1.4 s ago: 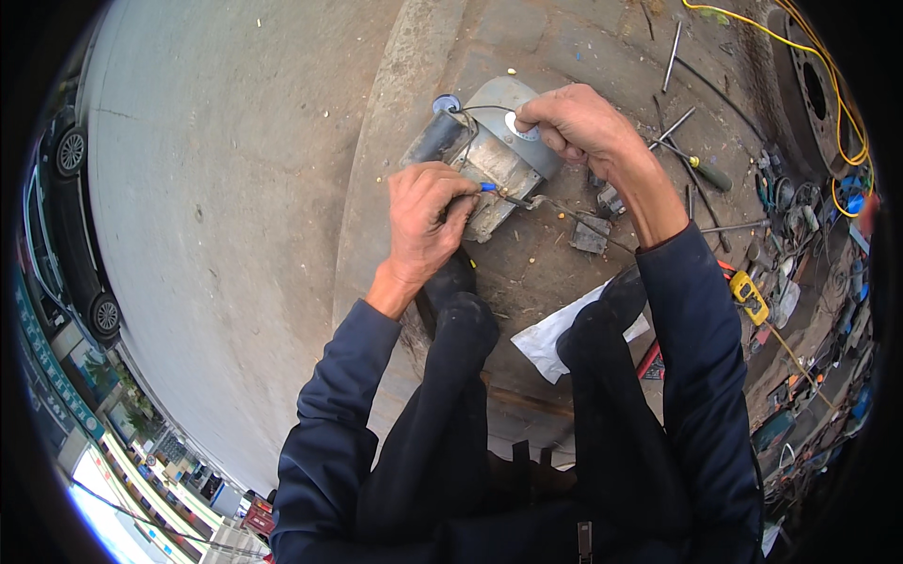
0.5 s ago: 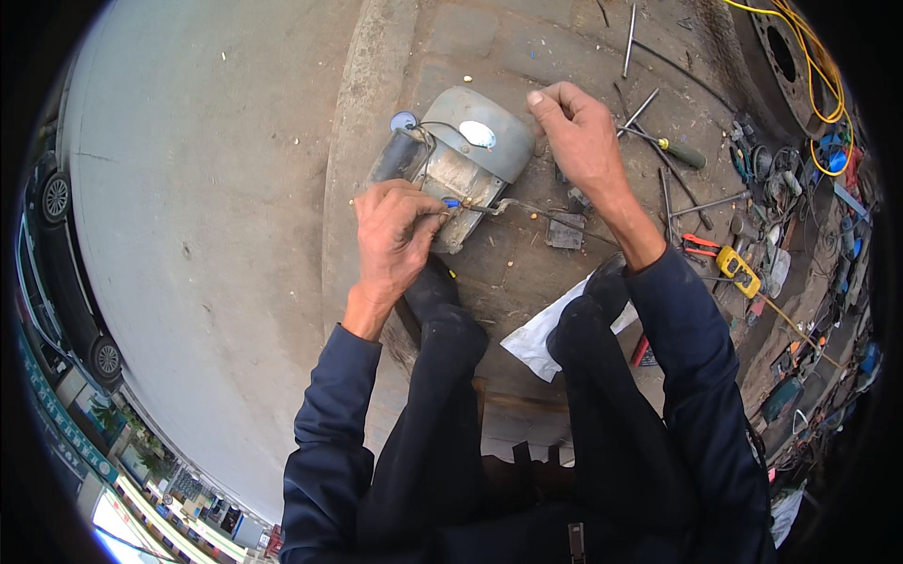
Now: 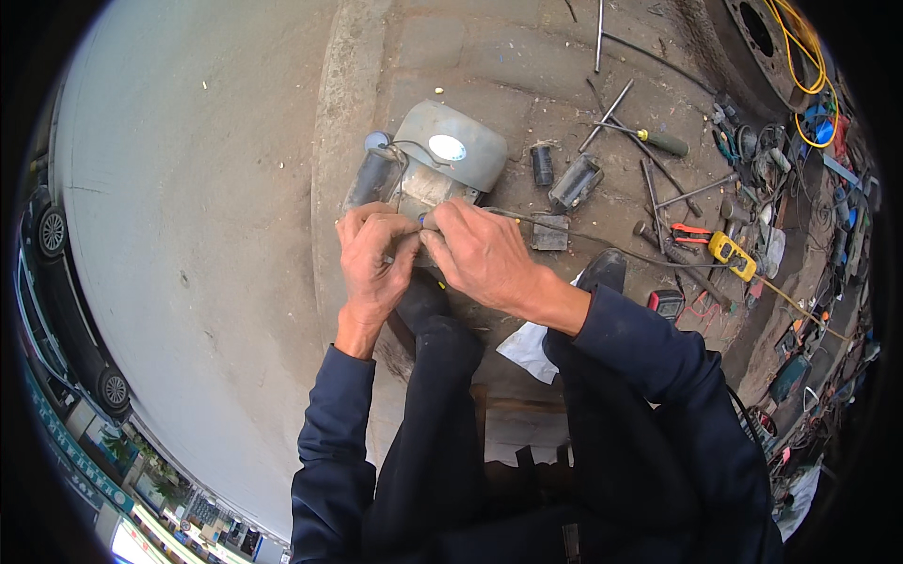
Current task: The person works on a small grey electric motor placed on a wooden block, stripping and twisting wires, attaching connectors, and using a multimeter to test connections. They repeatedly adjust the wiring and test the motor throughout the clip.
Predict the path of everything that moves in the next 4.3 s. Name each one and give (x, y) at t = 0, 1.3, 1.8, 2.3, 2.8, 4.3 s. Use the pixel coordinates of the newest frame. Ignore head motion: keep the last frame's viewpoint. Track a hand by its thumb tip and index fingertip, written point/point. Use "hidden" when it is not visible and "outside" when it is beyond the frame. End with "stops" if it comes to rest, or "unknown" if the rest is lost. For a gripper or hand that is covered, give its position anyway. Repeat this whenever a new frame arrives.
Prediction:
dusty black capacitor with leads: (542, 164) (542, 164) (573, 130) (500, 285) (445, 267) (463, 252)
bunch of motor wires with connectors: (422, 221) (424, 226) (430, 224) (433, 224) (434, 224) (441, 225)
left hand: (414, 236)/(412, 230) (416, 244)/(411, 235) (422, 242)/(418, 234) (429, 243)/(422, 232) stops
right hand: (428, 238)/(439, 226) (587, 130)/(584, 123) (594, 159)/(608, 159) (515, 276)/(524, 263) (444, 256)/(446, 249) (455, 229)/(456, 222)

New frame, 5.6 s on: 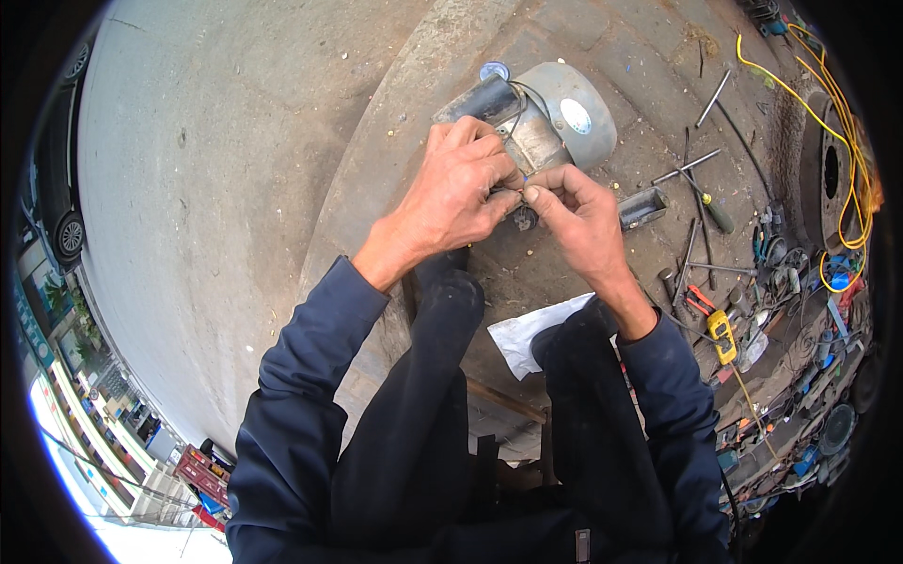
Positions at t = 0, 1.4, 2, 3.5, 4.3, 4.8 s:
bunch of motor wires with connectors: (521, 185) (522, 187) (524, 187) (506, 178) (501, 178) (496, 177)
right hand: (529, 192)/(528, 191) (527, 205)/(536, 190) (531, 218)/(542, 201) (575, 209)/(571, 220) (573, 278)/(575, 278) (649, 206)/(657, 217)

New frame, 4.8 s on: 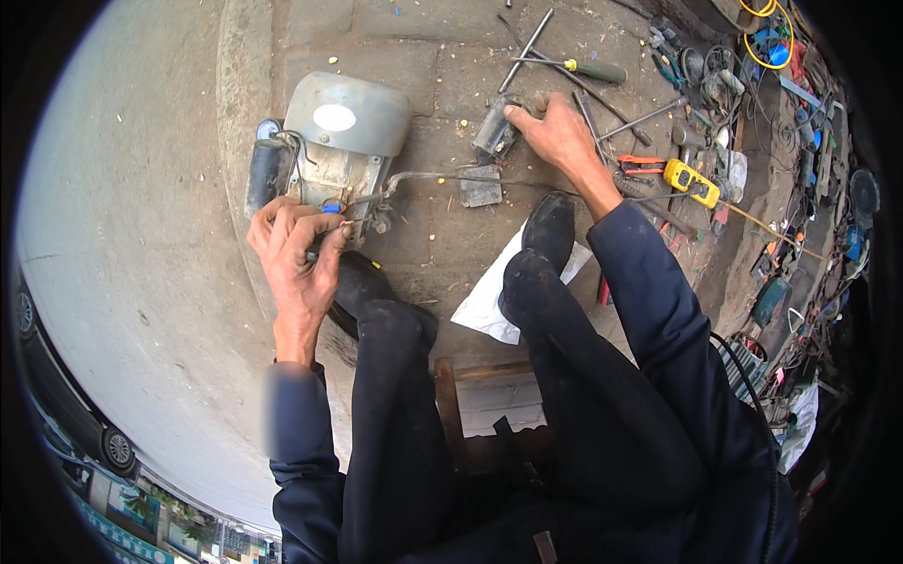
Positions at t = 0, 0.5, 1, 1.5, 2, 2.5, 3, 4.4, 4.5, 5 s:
curved metal capacitor cover: (498, 127) (509, 122) (523, 137) stops
square grey terminal box cover: (480, 185) (480, 185) (480, 185) (487, 187) (471, 220) (475, 222) (475, 222) hidden hidden hidden
yellow wire cap: hidden hidden hidden hidden hidden hidden hidden (389, 232) (386, 210) (364, 214)
right hand: (519, 114)/(540, 117) (535, 101)/(544, 112) (485, 212)/(523, 203) (473, 205)/(514, 176) (470, 237)/(499, 205) (581, 115)/(584, 119) (532, 87)/(536, 91) (394, 248)/(392, 236) (392, 219)/(388, 209) (373, 215)/(371, 208)

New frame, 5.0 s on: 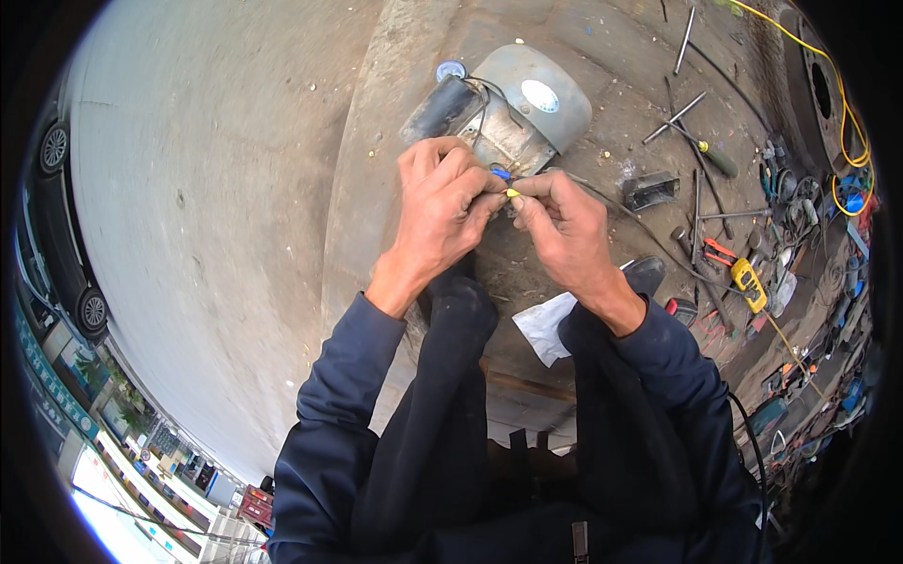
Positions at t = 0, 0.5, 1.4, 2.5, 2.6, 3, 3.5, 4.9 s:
black capacitor with blue-white end: (450, 72) (450, 72) (450, 72) (450, 72) (450, 72) (450, 72) (450, 72) (329, 120)
bunch of motor wires with connectors: (499, 178) (497, 173) (500, 174) (479, 175) (478, 175) (470, 172) (473, 170) (456, 162)
left hand: (493, 199)/(495, 186) (493, 197)/(493, 185) (496, 197)/(493, 186) (448, 202)/(445, 174) (433, 203)/(432, 176) (443, 176)/(447, 155) (455, 153)/(480, 135) (320, 119)/(313, 88)
right hand: (519, 198)/(519, 191) (509, 181)/(524, 188) (513, 187)/(525, 193) (517, 184)/(528, 189) (517, 183)/(529, 186) (475, 179)/(495, 168) (487, 176)/(499, 175) (480, 172)/(494, 168)

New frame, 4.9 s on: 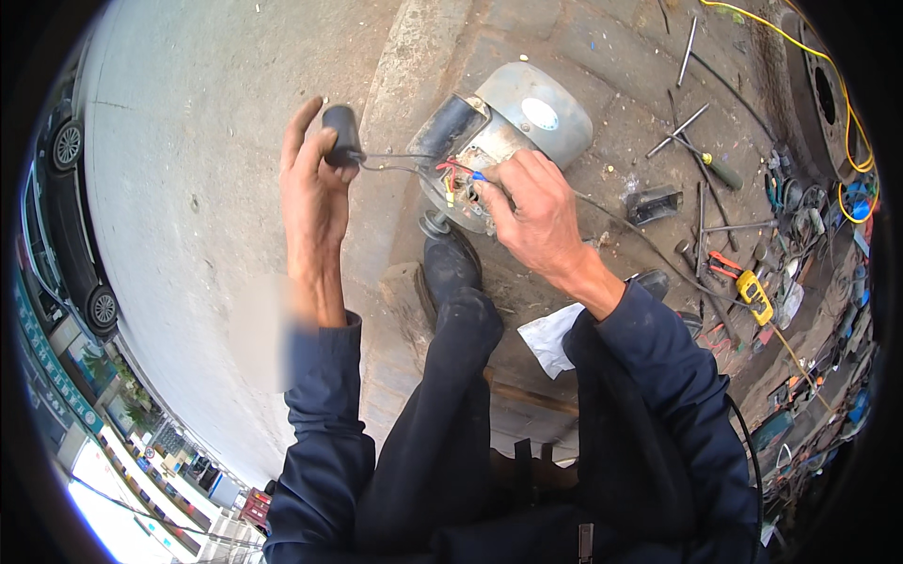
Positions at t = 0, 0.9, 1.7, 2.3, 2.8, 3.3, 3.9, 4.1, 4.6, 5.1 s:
bunch of motor wires with connectors: (460, 178) (471, 185) (474, 183) (479, 190) (460, 183) (452, 185) (458, 187) (471, 201) (477, 198) (485, 197)
left hand: (331, 135)/(324, 104) (467, 200)/(464, 170) (465, 188)/(462, 174) (462, 192)/(458, 178) (452, 195)/(450, 185) (453, 220)/(444, 213) (459, 218)/(459, 202) (458, 202)/(471, 183) (465, 199)/(474, 190) (461, 186)/(470, 179)
right hand: (484, 188)/(497, 184) (488, 190)/(494, 186) (483, 172)/(494, 165) (496, 169)/(498, 179) (470, 190)/(488, 188) (468, 212)/(485, 212) (479, 209)/(487, 204) (480, 210)/(487, 206) (487, 203)/(506, 211) (526, 265)/(541, 271)

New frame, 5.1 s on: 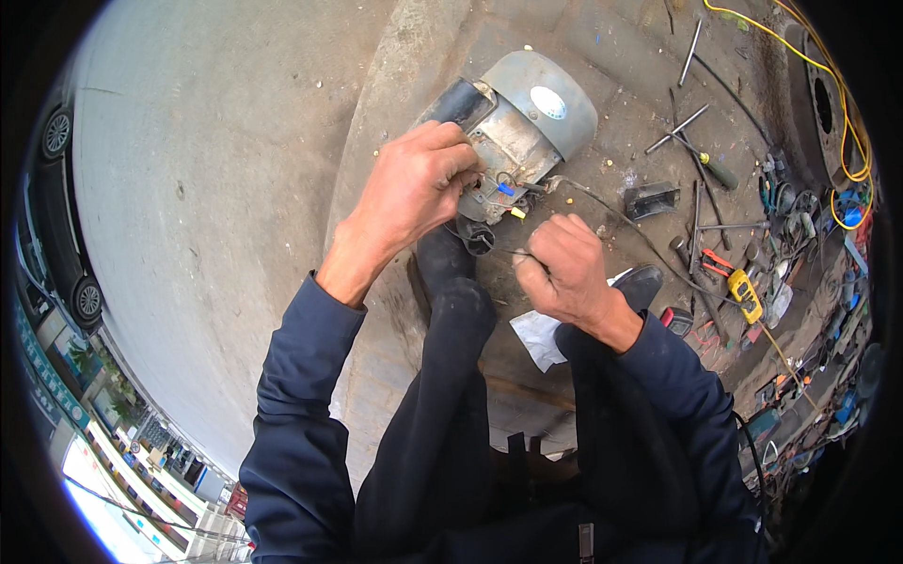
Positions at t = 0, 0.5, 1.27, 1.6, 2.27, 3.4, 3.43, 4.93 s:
bunch of motor wires with connectors: (487, 185) (487, 184) (469, 182) (461, 182) hidden (460, 184) (460, 183) (478, 180)
left hand: (462, 173)/(472, 166) (464, 178)/(472, 165) (442, 174)/(454, 165) (450, 169)/(456, 162) (430, 169)/(442, 160) (438, 169)/(440, 158) (440, 169)/(441, 159) (468, 168)/(466, 154)
right hand: (526, 256)/(541, 262) (533, 269)/(544, 259) (467, 177)/(482, 186) (482, 172)/(498, 165) (455, 184)/(475, 181) (594, 212)/(597, 214) (576, 215)/(580, 214) (488, 179)/(500, 174)

